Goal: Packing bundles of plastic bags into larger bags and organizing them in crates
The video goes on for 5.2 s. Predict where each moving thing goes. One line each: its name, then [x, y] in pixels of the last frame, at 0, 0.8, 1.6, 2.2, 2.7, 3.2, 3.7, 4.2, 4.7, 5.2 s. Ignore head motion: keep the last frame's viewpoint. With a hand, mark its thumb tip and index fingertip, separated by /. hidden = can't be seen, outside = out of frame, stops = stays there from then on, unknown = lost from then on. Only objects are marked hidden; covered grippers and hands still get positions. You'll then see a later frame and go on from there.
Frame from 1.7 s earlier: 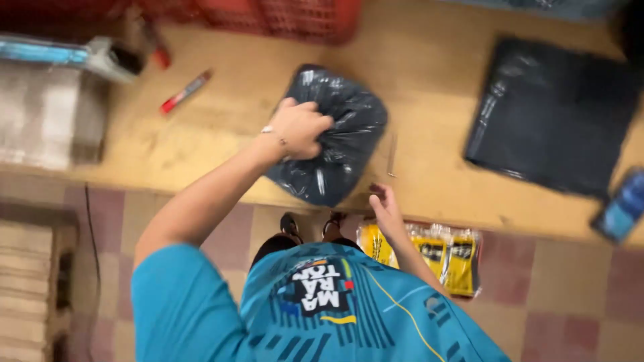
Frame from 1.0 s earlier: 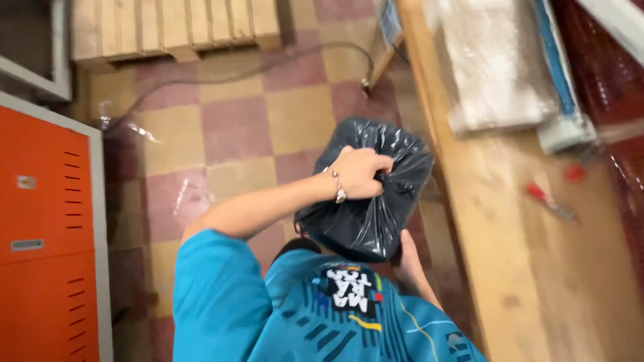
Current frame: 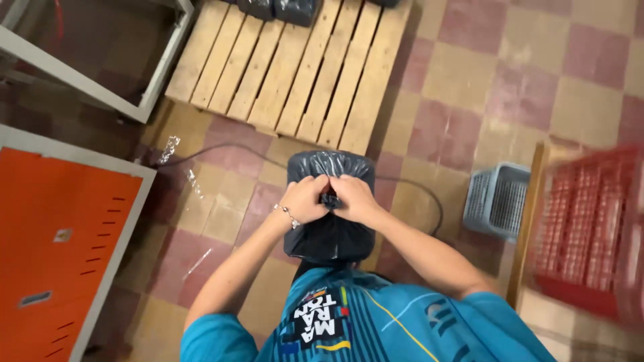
filled, knotted black plastic bag: [330, 206] [417, 12] outside [332, 2] outside outside hidden hidden hidden hidden
left hand: [328, 210]/[326, 193] [331, 72]/[328, 74] [339, 10]/[314, 15] [316, 14]/[290, 18] [328, 7]/[305, 18] [351, 33]/[335, 47] [368, 109]/[364, 115] [373, 225]/[373, 226] [331, 330]/[328, 325] outside
right hand: [330, 215]/[330, 190] [420, 15]/[429, 15] outside [342, 13]/[342, 13] [345, 13]/[344, 15] [380, 3]/[377, 8] [339, 46]/[336, 54] [335, 220]/[338, 225] [299, 334]/[302, 335] outside

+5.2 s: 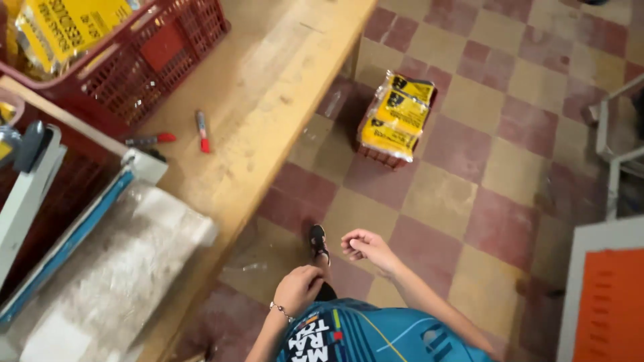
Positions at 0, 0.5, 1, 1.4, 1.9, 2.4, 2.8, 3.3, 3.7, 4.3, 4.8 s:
empty black plastic bag: hidden outside outside outside outside outside outside [278, 52] [267, 119] [256, 137] [277, 110]
left hand: [321, 281]/[323, 280] [310, 136]/[311, 133] [320, 54]/[320, 55] [328, 11]/[328, 15] outside outside outside outside [218, 152]/[201, 149] [274, 56]/[270, 22] [266, 38]/[262, 35]
right hand: [351, 242]/[345, 241] [338, 117]/[332, 116] outside outside outside outside outside outside/[288, 2] [268, 39]/[270, 42] [278, 55]/[276, 56] [278, 33]/[275, 31]

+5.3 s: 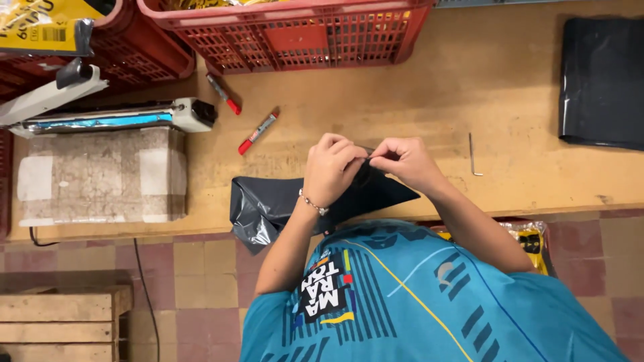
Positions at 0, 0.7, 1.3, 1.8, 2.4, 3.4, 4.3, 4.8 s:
empty black plastic bag: [312, 201] [303, 197] [306, 195] [311, 197] [316, 200] [341, 162] [332, 171] [312, 157]
left hand: [363, 159]/[365, 157] [353, 148]/[350, 149] [358, 159]/[356, 158] [354, 160]/[354, 161] [362, 170]/[358, 169] [264, 147]/[258, 136] [333, 105]/[325, 119] [352, 116]/[324, 114]
right hand: [371, 161]/[371, 159] [365, 159]/[361, 154] [360, 168]/[367, 164] [365, 166]/[367, 164] [368, 167]/[368, 166] [413, 111]/[418, 107] [367, 179]/[364, 139] [363, 199]/[372, 178]

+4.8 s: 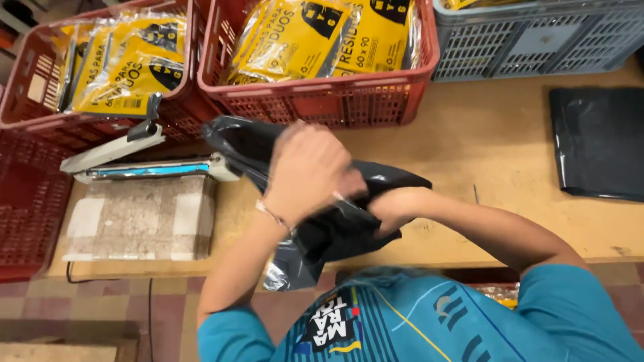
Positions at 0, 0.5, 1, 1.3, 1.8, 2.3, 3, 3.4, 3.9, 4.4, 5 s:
empty black plastic bag: [327, 201] [373, 190] [386, 192] [355, 194] [367, 168] [383, 186] [379, 185] [377, 181] [382, 190] [412, 165] [392, 173]
left hand: [361, 162]/[338, 160] [272, 220]/[297, 196] [299, 217]/[305, 211] [281, 184]/[278, 167] [292, 165]/[290, 151] [348, 197]/[331, 207] [360, 195]/[360, 192] [351, 206]/[352, 200] [346, 212]/[347, 184] [380, 168]/[376, 155] [313, 214]/[313, 217]
right hand: [373, 242]/[382, 223] [490, 113]/[472, 92] [482, 98]/[473, 103] [441, 165]/[436, 162] [448, 163]/[442, 146] [421, 195]/[439, 187] [418, 178]/[416, 174] [411, 170]/[407, 174] [418, 211]/[406, 186] [417, 181]/[418, 177] [314, 36]/[342, 37]

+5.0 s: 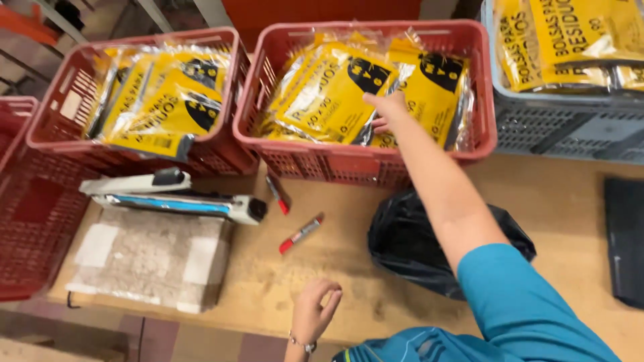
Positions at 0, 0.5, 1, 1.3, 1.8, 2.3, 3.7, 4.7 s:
yellow pack of trash bags: [334, 93] [334, 93] [332, 77] [334, 79] [360, 52] [392, 97] [352, 173] [334, 281]
stack of yellow trash bag packs: [428, 99] [401, 99] [408, 100] [407, 98] [412, 100] [407, 113] [412, 168] [347, 285]
left hand: [340, 291]/[339, 293] [336, 152]/[332, 144] [337, 102]/[304, 84] [320, 137]/[332, 101] [357, 83]/[359, 76] [376, 94]/[356, 92] [288, 166]/[293, 166] [285, 301]/[277, 298]
right hand: [363, 96]/[391, 97] [435, 99]/[455, 93] [412, 110]/[454, 98] [412, 106]/[456, 96] [435, 69]/[453, 94] [417, 101]/[457, 100] [397, 199]/[429, 123] [375, 305]/[392, 288]

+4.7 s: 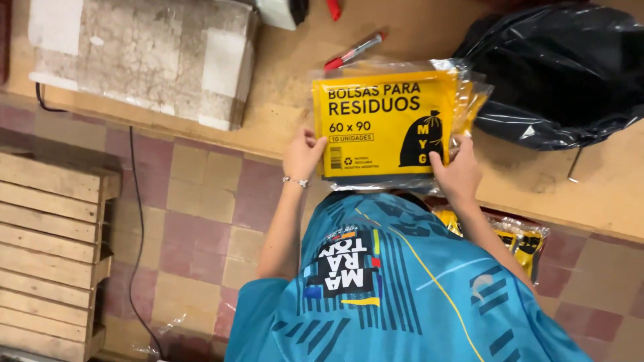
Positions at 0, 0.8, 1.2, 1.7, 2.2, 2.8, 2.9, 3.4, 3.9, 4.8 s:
yellow pack of trash bags: [382, 126] [381, 124] [377, 125] [399, 135] [356, 121] [354, 128] [353, 126] [356, 119] stops
stack of yellow trash bag packs: [413, 129] [414, 128] [407, 130] [421, 142] [433, 157] [433, 137] [432, 138] [476, 154] [502, 155] [371, 113]
left hand: [327, 139]/[315, 136] [337, 127]/[319, 122] [342, 128]/[334, 126] [352, 143]/[333, 137] [381, 158]/[387, 149] [317, 124]/[310, 110] [316, 121]/[310, 108] [374, 136]/[365, 122] [447, 153]/[446, 133] [312, 121]/[299, 108]
right hand: [430, 155]/[454, 140] [427, 144]/[443, 136] [420, 144]/[435, 140] [453, 139]/[453, 145] [491, 140]/[484, 159] [431, 144]/[453, 147] [438, 148]/[448, 156] [533, 181]/[532, 177] [541, 168]/[537, 179] [429, 114]/[428, 120]

